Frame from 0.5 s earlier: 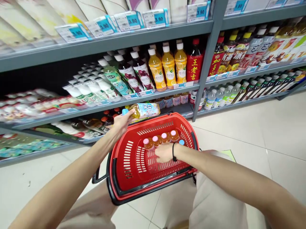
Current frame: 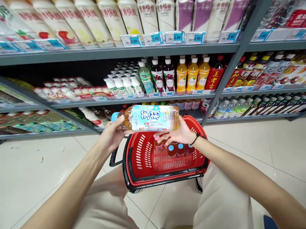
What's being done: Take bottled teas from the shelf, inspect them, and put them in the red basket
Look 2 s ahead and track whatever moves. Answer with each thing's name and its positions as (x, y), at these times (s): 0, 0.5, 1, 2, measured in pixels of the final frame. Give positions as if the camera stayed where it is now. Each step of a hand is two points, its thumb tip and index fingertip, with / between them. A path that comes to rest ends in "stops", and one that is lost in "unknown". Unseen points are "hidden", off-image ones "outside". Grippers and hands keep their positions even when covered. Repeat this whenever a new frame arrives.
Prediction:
blue-capped jasmine tea bottle: (148, 118) (142, 133) (147, 134) (159, 143)
left hand: (130, 117)/(130, 118) (116, 118)/(125, 123) (144, 130)/(141, 117) (155, 143)/(150, 117)
right hand: (176, 113)/(158, 128) (161, 126)/(149, 137) (154, 135)/(146, 139) (164, 126)/(149, 137)

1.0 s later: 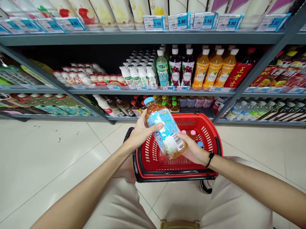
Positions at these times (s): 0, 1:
blue-capped jasmine tea bottle: (165, 129) (177, 141)
left hand: (164, 125)/(158, 110) (175, 139)/(169, 111)
right hand: (175, 131)/(163, 134) (184, 122)/(166, 132)

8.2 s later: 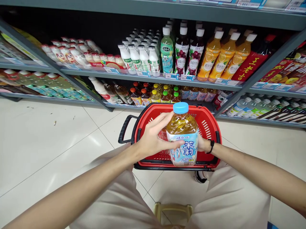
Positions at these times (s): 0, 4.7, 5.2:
left hand: (183, 144)/(180, 111) (173, 118)/(166, 110) (173, 117)/(166, 110)

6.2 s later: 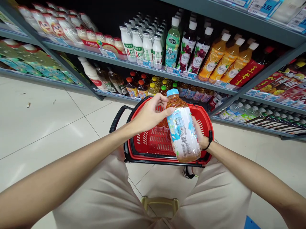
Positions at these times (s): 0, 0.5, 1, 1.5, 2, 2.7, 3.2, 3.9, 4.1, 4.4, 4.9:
blue-capped jasmine tea bottle: (183, 128) (182, 127) (182, 127) (176, 123) (173, 117) (176, 128) (189, 136) (169, 133) (171, 134) (175, 133) (174, 134)
left hand: (175, 109)/(167, 104) (175, 109)/(167, 105) (175, 109)/(166, 104) (173, 104)/(169, 101) (168, 101)/(166, 104) (172, 104)/(163, 107) (169, 122)/(160, 117) (161, 133)/(157, 136) (165, 135)/(160, 136) (169, 132)/(164, 135) unknown
right hand: (186, 112)/(172, 124) (185, 113)/(174, 121) (185, 112)/(172, 123) (186, 112)/(171, 116) (183, 119)/(170, 122) (176, 120)/(167, 128) (172, 129)/(168, 135) (187, 136)/(191, 138) (188, 136)/(192, 139) (188, 137)/(191, 138) (184, 138)/(187, 139)

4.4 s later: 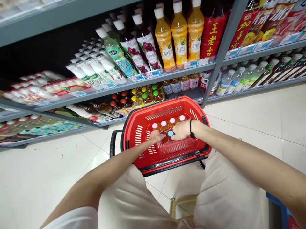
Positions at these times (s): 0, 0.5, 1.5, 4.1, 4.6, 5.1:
blue-capped jasmine tea bottle: (163, 137) (161, 139) (158, 143) (158, 143) hidden hidden
green-capped Longjing tea bottle: (158, 97) (158, 97) (158, 97) (123, 95) (137, 146) (143, 149)
right hand: (171, 139)/(178, 137) (168, 142)/(174, 140) (184, 156)/(191, 149) (169, 166)/(173, 161) (145, 127)/(137, 152) (128, 150)/(137, 161)

